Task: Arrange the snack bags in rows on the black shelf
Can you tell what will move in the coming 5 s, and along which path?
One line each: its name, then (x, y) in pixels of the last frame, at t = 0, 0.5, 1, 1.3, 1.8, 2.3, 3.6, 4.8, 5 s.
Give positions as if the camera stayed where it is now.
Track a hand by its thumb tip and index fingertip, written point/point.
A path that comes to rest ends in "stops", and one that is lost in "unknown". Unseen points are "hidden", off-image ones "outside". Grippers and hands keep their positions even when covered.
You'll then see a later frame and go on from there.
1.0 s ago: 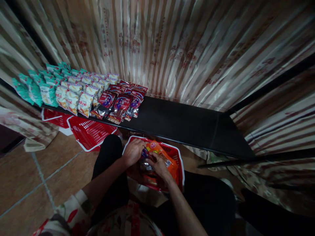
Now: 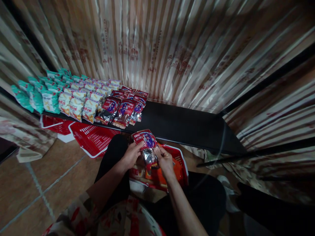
red and silver snack pouch: (147, 147) (140, 147) (141, 142) (141, 138) (138, 132) (130, 122) (123, 112) (127, 112) (125, 110)
left hand: (144, 141)/(145, 142) (138, 139)/(139, 142) (137, 138)/(139, 142) (137, 142)/(138, 144) (132, 138)/(134, 138) (124, 128)/(125, 130) (124, 120)/(126, 115) (129, 120)/(128, 113) (129, 120)/(129, 114)
right hand: (155, 149)/(154, 153) (148, 150)/(147, 155) (151, 141)/(148, 146) (152, 136)/(149, 141) (147, 133)/(146, 137) (132, 132)/(134, 131) (127, 118)/(127, 120) (139, 105)/(143, 102) (132, 100)/(132, 97)

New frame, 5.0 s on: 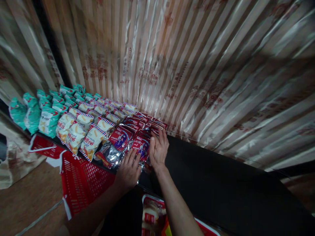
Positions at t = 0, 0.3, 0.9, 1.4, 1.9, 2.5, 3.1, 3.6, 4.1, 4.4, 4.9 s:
left hand: (140, 167)/(140, 155) (140, 167)/(141, 155) (139, 166)/(141, 154) (143, 161)/(142, 150) (145, 163)/(142, 150) (128, 157)/(131, 148) (126, 148)/(126, 138) (123, 140)/(124, 135) (125, 143)/(124, 136) stops
right hand: (150, 139)/(149, 132) (138, 139)/(141, 132) (137, 140)/(141, 132) (138, 139)/(142, 132) (140, 136)/(143, 130) (124, 130)/(123, 127) (125, 129)/(128, 124) (128, 129)/(129, 125) (124, 127)/(126, 122) stops

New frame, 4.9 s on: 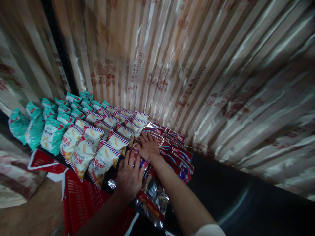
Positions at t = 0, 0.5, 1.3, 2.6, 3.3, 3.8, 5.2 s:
left hand: (141, 167)/(140, 155) (141, 166)/(139, 155) (138, 165)/(138, 153) (142, 166)/(142, 155) (142, 167)/(142, 155) (142, 166)/(141, 153) (135, 185)/(134, 169)
right hand: (137, 143)/(139, 136) (139, 140)/(142, 133) (149, 149)/(155, 145) (141, 139)/(146, 132) (140, 134)/(144, 130) (159, 134)/(158, 129) (174, 195)/(173, 203)

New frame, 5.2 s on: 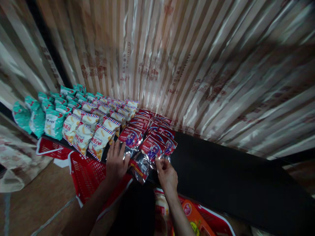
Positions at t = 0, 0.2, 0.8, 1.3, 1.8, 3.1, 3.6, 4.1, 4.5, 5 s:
red and silver snack pouch: (147, 157) (147, 156) (152, 151) (152, 150) (152, 150) (152, 152) (153, 150) stops
left hand: (128, 154)/(126, 142) (136, 163)/(138, 150) (150, 169)/(153, 155) (152, 167)/(153, 152) (152, 164)/(153, 151) (162, 158)/(159, 146) (162, 157)/(159, 145) (161, 156)/(159, 145) (159, 151)/(156, 141) (158, 147)/(155, 139)
right hand: (157, 158)/(157, 164) (158, 157)/(156, 165) (174, 149)/(176, 146) (169, 141)/(172, 138) (168, 138)/(169, 135) (150, 131)/(148, 128) (158, 127)/(156, 122) (171, 136)/(173, 134) (170, 135)/(171, 133) (169, 131)/(169, 129)

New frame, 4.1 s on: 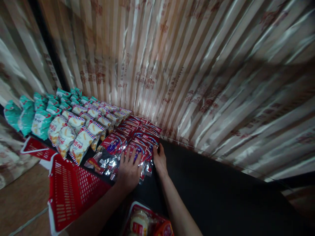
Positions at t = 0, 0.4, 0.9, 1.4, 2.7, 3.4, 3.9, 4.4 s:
red and silver snack pouch: (133, 157) (132, 155) (134, 157) (135, 158) (127, 164) (131, 160) stops
left hand: (142, 165)/(141, 154) (139, 160)/(138, 149) (140, 155)/(138, 147) (141, 154)/(139, 146) (114, 156)/(114, 145) (141, 168)/(139, 152) (140, 163)/(138, 149) (140, 163)/(137, 149)
right hand: (156, 145)/(160, 144) (154, 144)/(158, 142) (155, 140)/(157, 138) (157, 145)/(161, 143) (133, 153)/(135, 145) (156, 141)/(156, 142) (155, 141)/(155, 143) (156, 151)/(157, 151)

